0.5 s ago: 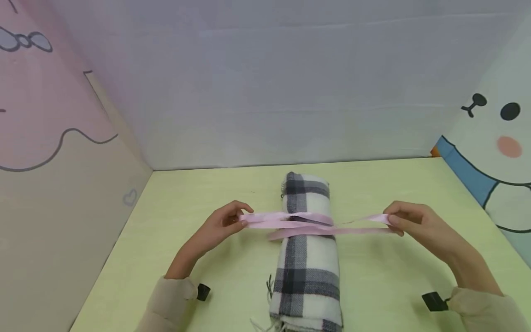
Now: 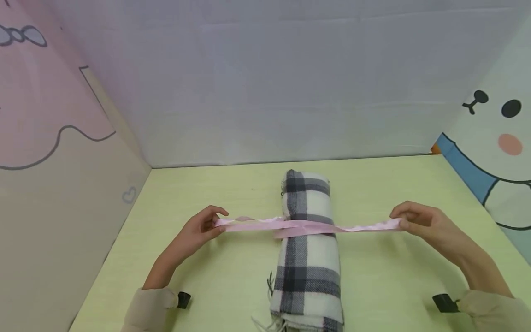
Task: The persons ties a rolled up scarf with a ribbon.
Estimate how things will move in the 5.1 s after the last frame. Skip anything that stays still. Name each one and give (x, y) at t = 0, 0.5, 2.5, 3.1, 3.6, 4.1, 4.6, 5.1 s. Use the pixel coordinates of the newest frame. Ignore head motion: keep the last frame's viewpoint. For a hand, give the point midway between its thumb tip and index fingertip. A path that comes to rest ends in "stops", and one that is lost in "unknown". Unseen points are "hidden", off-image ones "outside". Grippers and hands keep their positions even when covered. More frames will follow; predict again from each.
left hand: (225, 222) (209, 224) (220, 227) (273, 230) (288, 235) (287, 237) (276, 235) (268, 234)
right hand: (393, 220) (410, 227) (475, 232) (375, 230) (330, 227) (323, 226) (324, 224) (336, 233)

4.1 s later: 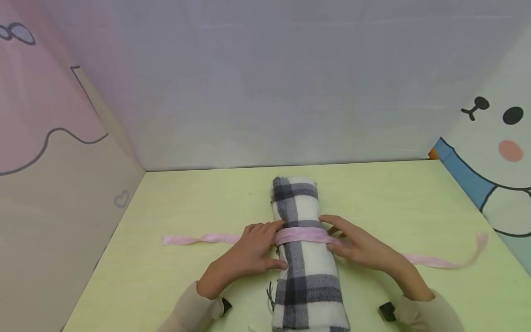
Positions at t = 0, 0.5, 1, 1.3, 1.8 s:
left hand: (284, 243) (274, 240) (266, 240) (259, 238) unknown
right hand: (321, 231) (323, 229) (335, 238) (345, 234) unknown

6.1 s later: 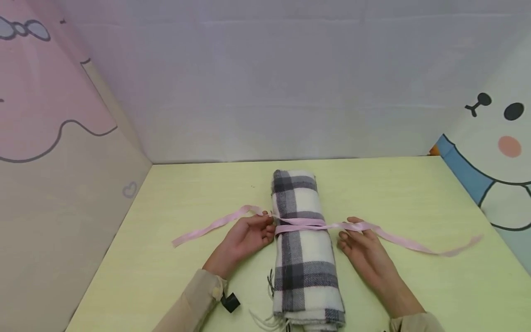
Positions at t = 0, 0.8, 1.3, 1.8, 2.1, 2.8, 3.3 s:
left hand: (265, 217) (263, 222) (266, 225) (272, 235) (272, 235) (267, 226) unknown

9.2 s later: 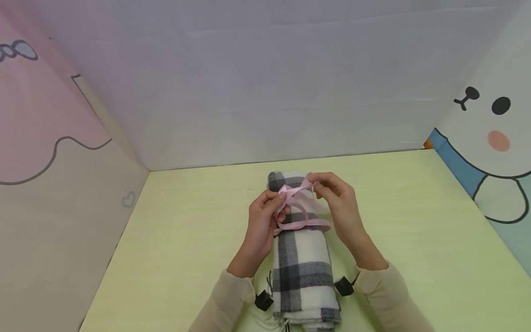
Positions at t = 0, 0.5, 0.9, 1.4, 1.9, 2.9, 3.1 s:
right hand: (310, 182) (306, 190) (303, 196) (312, 192) (301, 199) (295, 201) unknown

